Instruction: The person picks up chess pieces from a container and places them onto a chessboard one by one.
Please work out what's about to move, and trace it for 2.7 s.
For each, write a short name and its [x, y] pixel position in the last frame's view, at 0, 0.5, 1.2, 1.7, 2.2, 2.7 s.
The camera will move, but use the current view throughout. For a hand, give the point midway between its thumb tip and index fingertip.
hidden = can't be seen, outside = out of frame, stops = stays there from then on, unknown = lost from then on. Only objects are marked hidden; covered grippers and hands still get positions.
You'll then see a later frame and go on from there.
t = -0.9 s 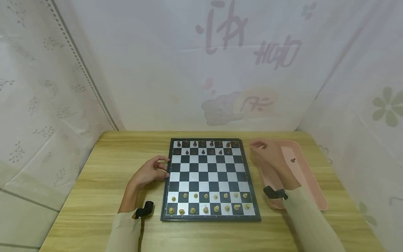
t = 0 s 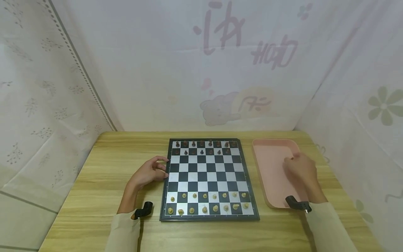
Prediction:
dark brown chess pawn: [292, 159] [288, 157] [282, 154] [283, 153] [279, 149] [267, 145]
right hand: [299, 159] [295, 163] [286, 156] [286, 155] [281, 150] [269, 145]

